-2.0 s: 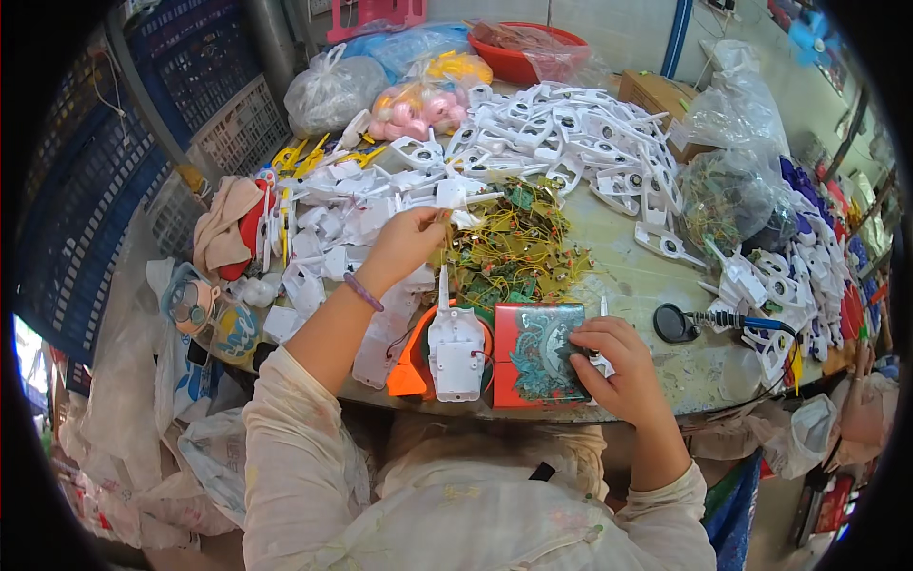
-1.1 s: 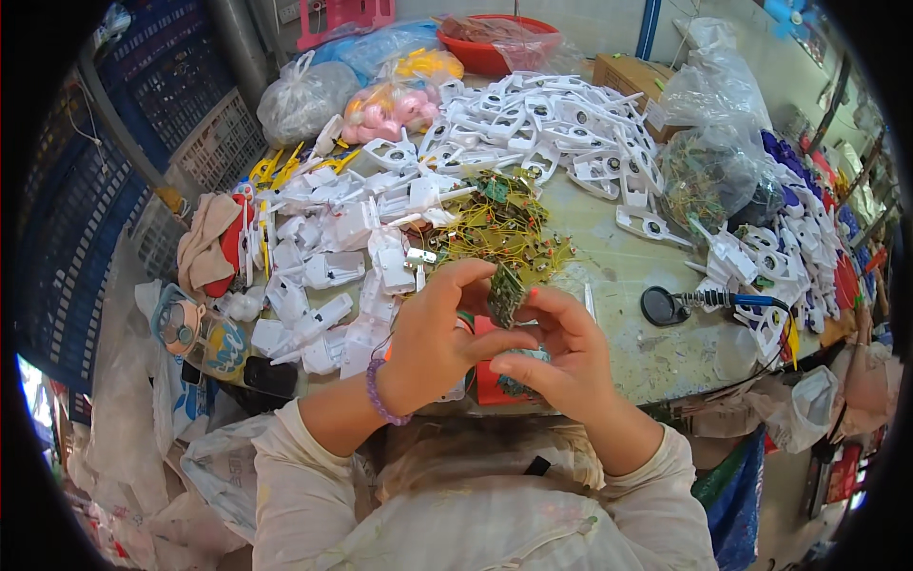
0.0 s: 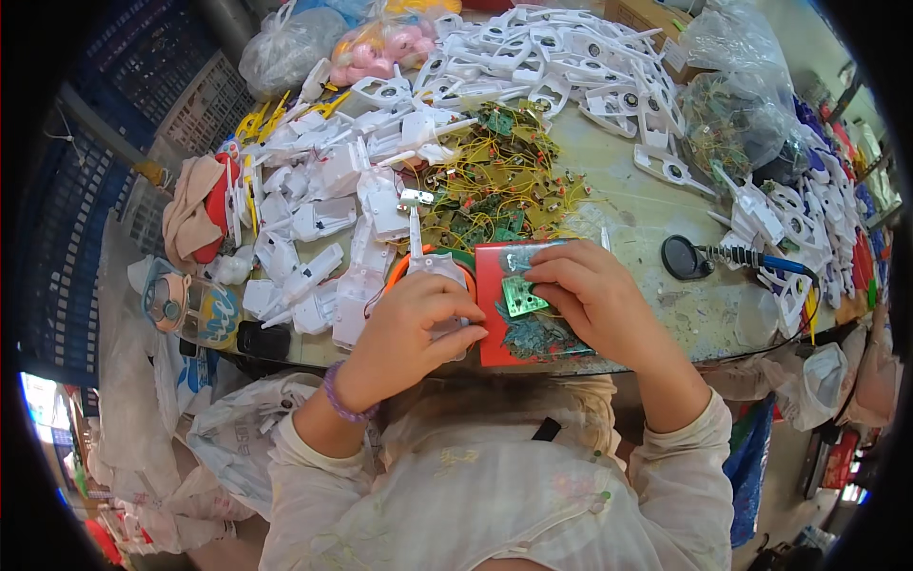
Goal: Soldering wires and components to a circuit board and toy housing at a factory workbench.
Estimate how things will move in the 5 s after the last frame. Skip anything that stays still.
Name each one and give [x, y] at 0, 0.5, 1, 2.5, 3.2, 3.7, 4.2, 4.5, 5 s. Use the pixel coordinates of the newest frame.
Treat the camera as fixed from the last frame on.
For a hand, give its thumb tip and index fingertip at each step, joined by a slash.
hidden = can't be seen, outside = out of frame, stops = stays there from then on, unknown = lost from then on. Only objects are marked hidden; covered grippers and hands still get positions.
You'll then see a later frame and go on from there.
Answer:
green circuit board with yellow wires: [522, 295] [523, 290] [525, 292] [529, 266] [527, 295] [533, 302] stops
blue and black soldering iron: [753, 258] [753, 258] [753, 258] [753, 258] [753, 258] [753, 258] [753, 258] [766, 259] [730, 393]
left hand: [474, 333]/[473, 316] [488, 325]/[485, 315] [494, 318]/[488, 307] [504, 299]/[507, 258] [503, 338]/[518, 312] [478, 313]/[475, 297] [479, 337]/[478, 326] [501, 335]/[499, 326] [498, 341]/[498, 334]
right hand: [545, 293]/[539, 273] [572, 320]/[580, 305] [650, 300]/[661, 289] [574, 311]/[573, 295] [549, 291]/[548, 266] [603, 316]/[611, 298] [771, 276]/[779, 277] [792, 248]/[783, 252] [774, 452]/[763, 434]

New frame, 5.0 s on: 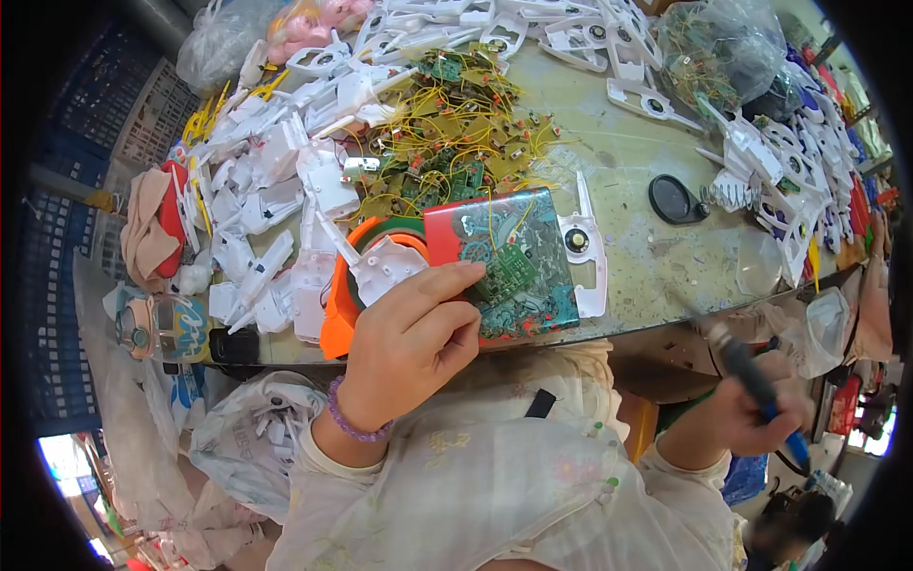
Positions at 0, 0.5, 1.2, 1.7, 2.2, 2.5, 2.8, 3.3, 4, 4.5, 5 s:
blue and black soldering iron: [747, 374] [605, 417] [587, 406] [582, 404] [578, 408] [592, 410] [605, 409] [642, 387] [646, 397] [649, 405] [645, 387]
right hand: [791, 430]/[778, 407] [613, 492]/[638, 452] [618, 482]/[629, 438] [618, 483]/[626, 440] [597, 478]/[622, 445] [623, 482]/[633, 447] [637, 475]/[640, 440] [682, 448]/[684, 413] unknown

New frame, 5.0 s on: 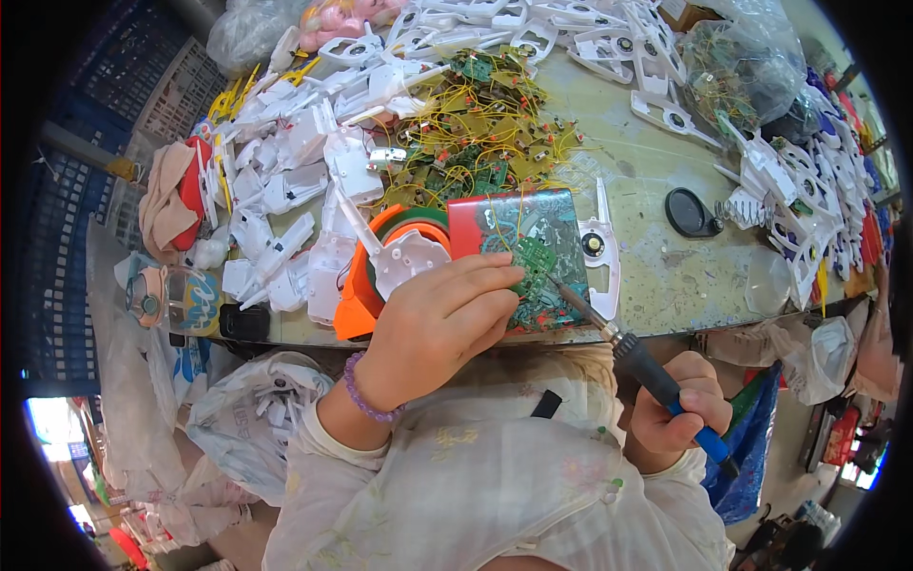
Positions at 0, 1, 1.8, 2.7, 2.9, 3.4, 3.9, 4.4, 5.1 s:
green circuit board with yellow wires: [532, 267] [507, 283] hidden [507, 285] [506, 284] [506, 285] [509, 281] [498, 285] [508, 279]
blue and black soldering iron: [648, 373] [630, 352] [626, 355] [628, 355] [628, 355] [628, 362] [720, 326] [801, 227] [772, 217]
left hand: [497, 311]/[505, 298] [479, 327]/[486, 314] unknown
right hand: [687, 431]/[685, 395] [683, 408]/[675, 379] [685, 416]/[671, 386] unknown

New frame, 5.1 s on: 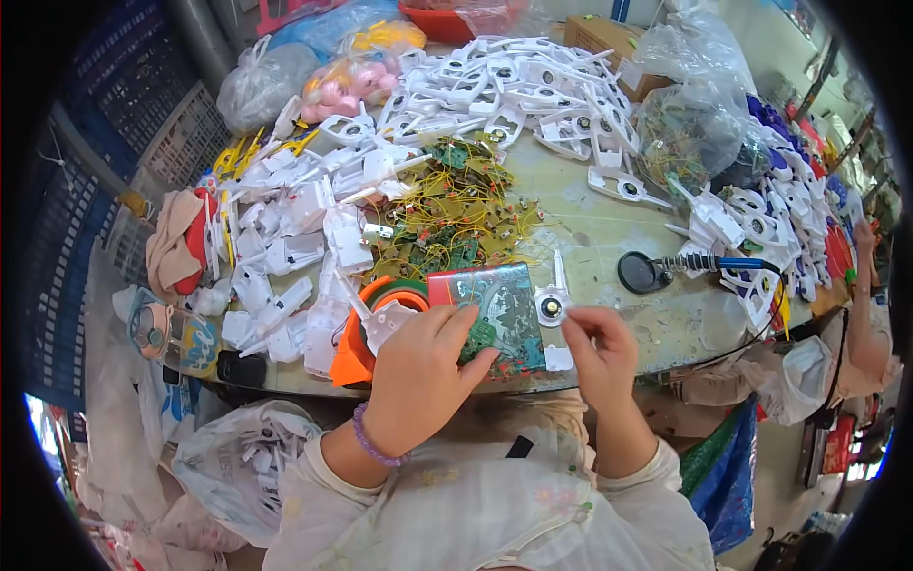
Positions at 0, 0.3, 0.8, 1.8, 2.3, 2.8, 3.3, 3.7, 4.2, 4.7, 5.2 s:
green circuit board with yellow wires: [478, 337] [476, 337] [479, 339] [428, 353] [434, 369] hidden hidden hidden hidden hidden hidden
blue and black soldering iron: [709, 263] [709, 263] [709, 263] [709, 263] [709, 263] [709, 263] [709, 263] [709, 263] [735, 261] [694, 361] [583, 369]
white toy front housing with speaker: [553, 315] [553, 315] [553, 315] [553, 315] [571, 302] [479, 334] stops
left hand: [487, 354]/[472, 311] [482, 355]/[471, 314] [481, 358]/[472, 316] [406, 318]/[404, 302] [429, 328]/[427, 310] [457, 356]/[455, 336] [453, 360]/[450, 350] [453, 363]/[450, 349] [462, 350]/[459, 341] [458, 344]/[456, 342] [464, 348]/[461, 344]
right hand: [567, 322]/[568, 312] [484, 278]/[474, 265] [446, 297]/[427, 288] [524, 289]/[519, 273] [591, 318]/[600, 270] [478, 353]/[488, 343] [486, 370]/[496, 361] [634, 330]/[653, 322] [759, 251]/[754, 255] [747, 411]/[742, 382] [643, 422]/[637, 386]

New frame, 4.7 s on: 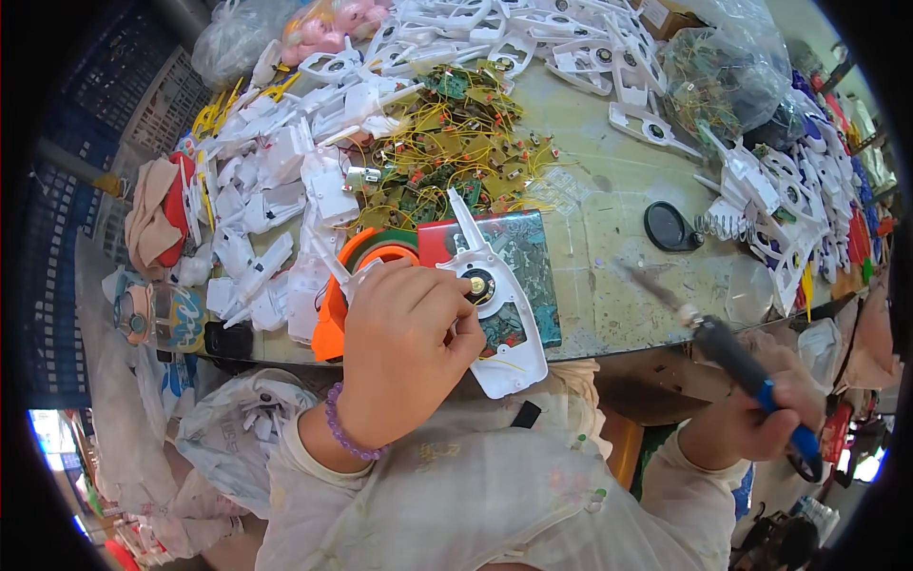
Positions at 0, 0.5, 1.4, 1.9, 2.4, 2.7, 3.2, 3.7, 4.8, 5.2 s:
blue and black soldering iron: [733, 357] [600, 362] [585, 342] [582, 362] [587, 298] [552, 285] [558, 281] [553, 283] [558, 285] [592, 267]
right hand: [782, 429]/[780, 389] [671, 434]/[668, 385] [648, 392]/[661, 367] [656, 440]/[656, 392] [615, 396]/[642, 342] [561, 384]/[598, 331] [568, 373]/[600, 322] [569, 372]/[595, 320] [567, 373]/[593, 321] [607, 364]/[630, 306]

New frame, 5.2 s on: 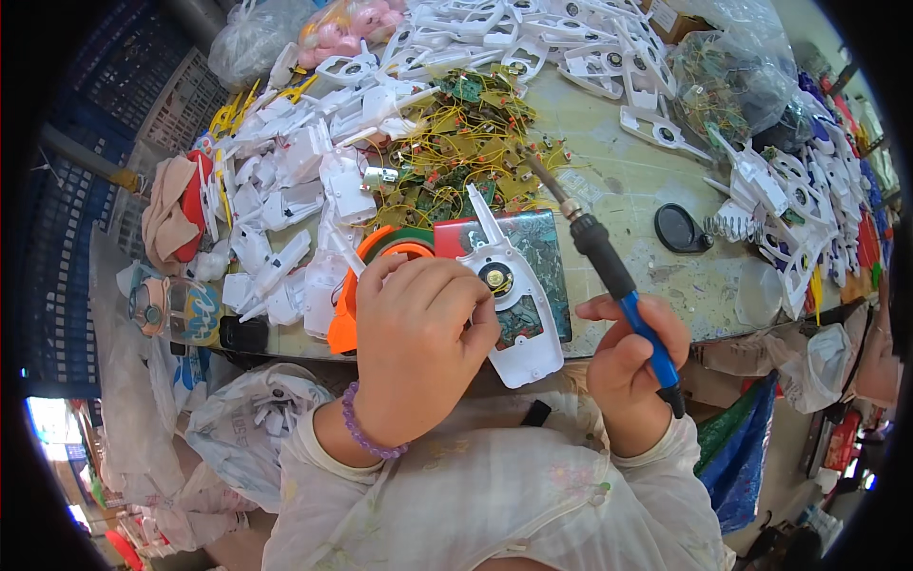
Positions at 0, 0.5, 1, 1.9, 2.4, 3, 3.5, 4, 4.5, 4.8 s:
blue and black soldering iron: [603, 258] [616, 263] [637, 306] [622, 334] [618, 336] [622, 327] [634, 338] [773, 310] [779, 234] [756, 229]
left hand: [477, 307]/[477, 298] [483, 301]/[487, 289] [489, 307]/[482, 301] [493, 309]/[484, 306] [490, 308]/[481, 305] [490, 308]/[484, 305] [492, 308]/[483, 305] [486, 301]/[480, 300] [479, 305]/[453, 285] [385, 357]/[380, 362]
right hand: [618, 357]/[641, 301] [638, 359]/[658, 304] [688, 391]/[688, 326] [694, 413]/[675, 357] [683, 404]/[670, 358] [682, 371]/[675, 345] [701, 406]/[684, 365] [812, 380]/[807, 347] [814, 223]/[802, 230] [756, 268]/[757, 265]

